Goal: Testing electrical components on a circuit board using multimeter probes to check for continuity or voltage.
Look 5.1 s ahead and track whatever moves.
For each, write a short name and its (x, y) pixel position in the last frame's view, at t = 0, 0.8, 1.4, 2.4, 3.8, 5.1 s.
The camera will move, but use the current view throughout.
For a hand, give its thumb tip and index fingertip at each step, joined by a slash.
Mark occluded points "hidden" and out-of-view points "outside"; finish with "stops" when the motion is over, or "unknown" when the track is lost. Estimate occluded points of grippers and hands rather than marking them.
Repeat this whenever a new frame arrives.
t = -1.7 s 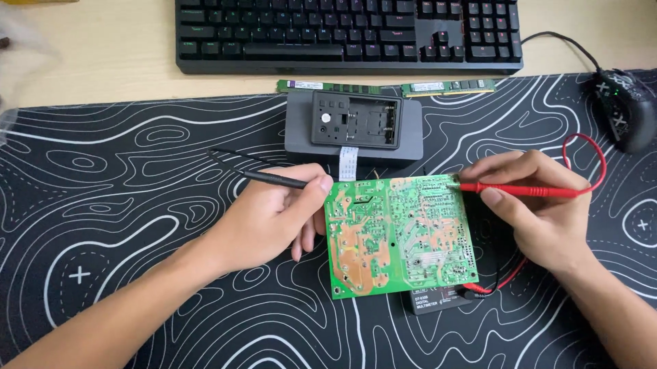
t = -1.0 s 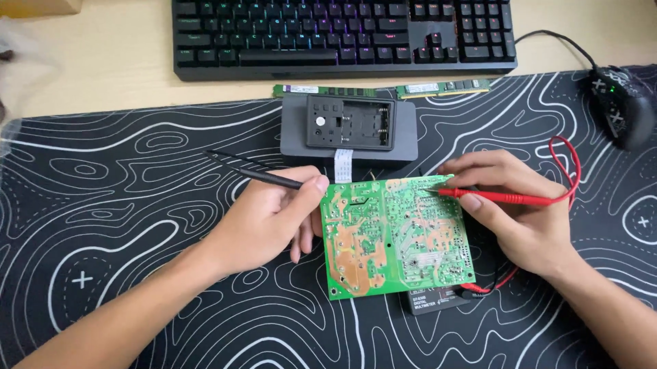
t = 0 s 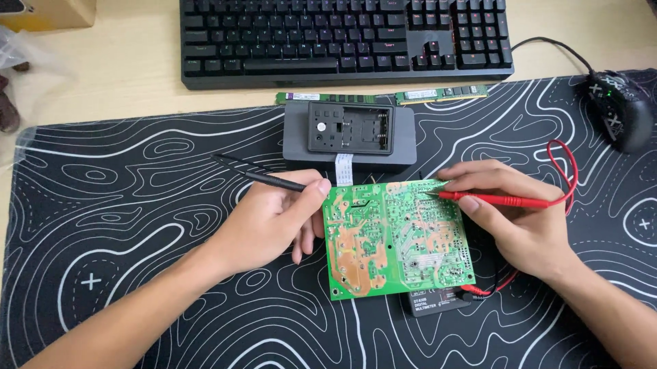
red multimeter probe: (494, 199) (501, 198) (509, 195) (488, 208) (496, 205) (510, 202)
right hand: (462, 199)/(448, 190) (470, 196)/(458, 190) (474, 194)/(462, 187) (455, 205)/(442, 191) (464, 202)/(447, 194) (475, 198)/(459, 195)

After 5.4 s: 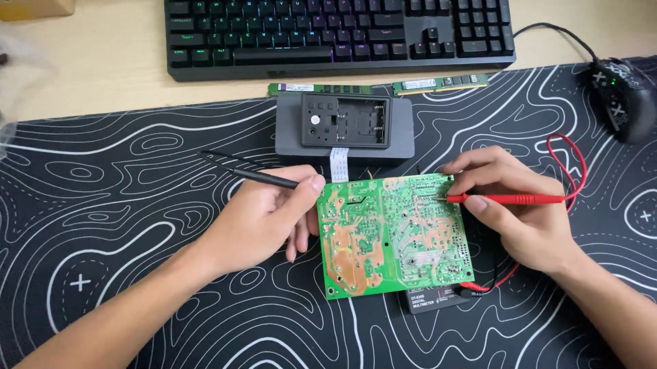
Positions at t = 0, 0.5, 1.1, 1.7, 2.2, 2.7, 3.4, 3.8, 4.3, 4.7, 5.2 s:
red multimeter probe: (505, 199) (504, 198) (496, 217) (508, 196) (495, 202) (492, 207) (499, 208) (500, 196) (496, 201) (498, 207) (499, 209)
right hand: (469, 197)/(452, 191) (467, 195)/(449, 195) (460, 220)/(441, 218) (470, 193)/(457, 193) (461, 206)/(464, 197) (465, 212)/(458, 198) (471, 207)/(462, 208) (474, 193)/(467, 193) (477, 196)/(461, 195) (479, 200)/(462, 204) (477, 204)/(463, 213)

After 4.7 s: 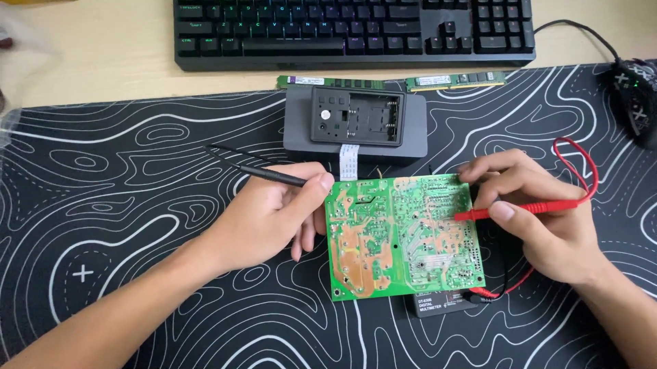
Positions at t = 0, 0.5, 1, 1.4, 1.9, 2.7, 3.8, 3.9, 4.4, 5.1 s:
red multimeter probe: (513, 210) (514, 213) (510, 204) (516, 197) (517, 195) (512, 200) (515, 193) (518, 192) (497, 207) (502, 217)
right hand: (494, 203)/(475, 206) (491, 206)/(475, 215) (491, 202)/(476, 208) (500, 194)/(478, 195) (498, 189)/(480, 192) (487, 197)/(477, 196) (489, 193)/(480, 185) (489, 191)/(482, 183) (472, 215)/(462, 198) (474, 227)/(461, 212)

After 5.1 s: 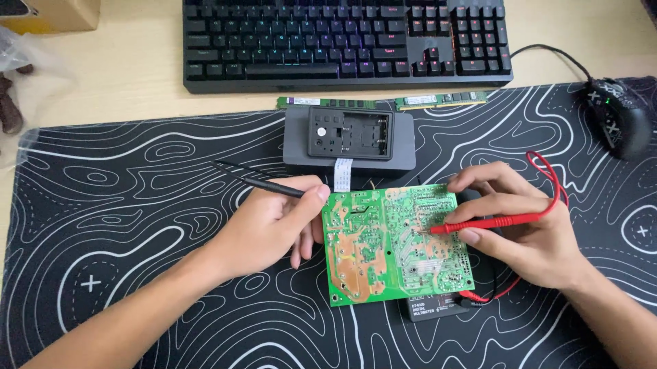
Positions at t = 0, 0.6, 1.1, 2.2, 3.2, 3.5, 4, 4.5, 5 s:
red multimeter probe: (487, 223) (490, 227) (490, 229) (496, 218) (503, 200) (502, 198) (498, 201) (486, 206) (493, 207)
right hand: (462, 234)/(450, 220) (464, 236)/(453, 224) (465, 239)/(453, 229) (470, 227)/(459, 222) (473, 205)/(465, 197) (474, 204)/(466, 195) (471, 207)/(464, 199) (463, 214)/(452, 200) (469, 213)/(460, 204)

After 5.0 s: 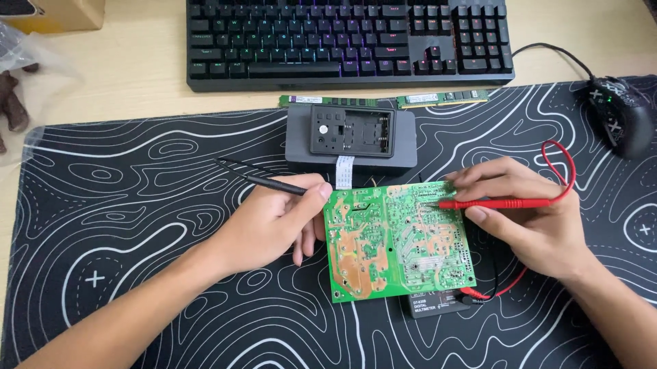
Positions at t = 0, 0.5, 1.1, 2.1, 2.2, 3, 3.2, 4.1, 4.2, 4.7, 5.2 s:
red multimeter probe: (494, 204) (506, 200) (507, 200) (495, 205) (499, 204) (496, 209) (496, 210) (495, 215) (496, 214) (498, 213) (505, 211)

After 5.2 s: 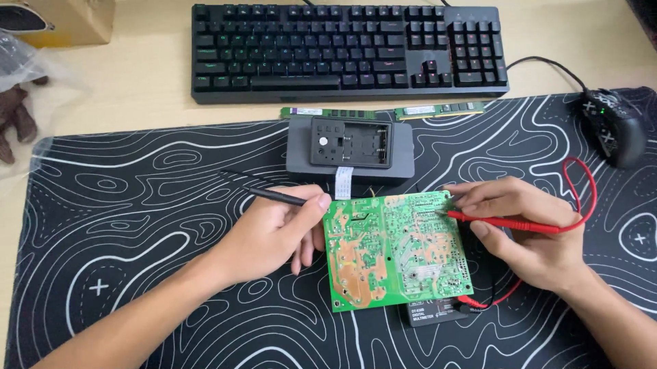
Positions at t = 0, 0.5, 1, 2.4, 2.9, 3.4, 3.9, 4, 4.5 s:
red multimeter probe: (502, 221) (499, 240) (457, 296) (518, 210) (488, 225) (483, 220) (486, 221) stops
black multimeter probe: (278, 197) (290, 187) (302, 184) (302, 184) (284, 184) (281, 189) stops
left hand: (329, 201)/(318, 232) (326, 201)/(306, 258) (400, 313)/(365, 306) (326, 211)/(288, 248) (320, 188)/(303, 247) (320, 192)/(315, 233) (320, 192)/(315, 233) (320, 193)/(315, 234) (320, 192)/(306, 245)
right hand: (473, 223)/(469, 215) (472, 240)/(462, 230) (434, 300)/(422, 276) (490, 211)/(487, 202) (470, 225)/(458, 213) (468, 221)/(454, 210) (470, 221)/(455, 208) stops

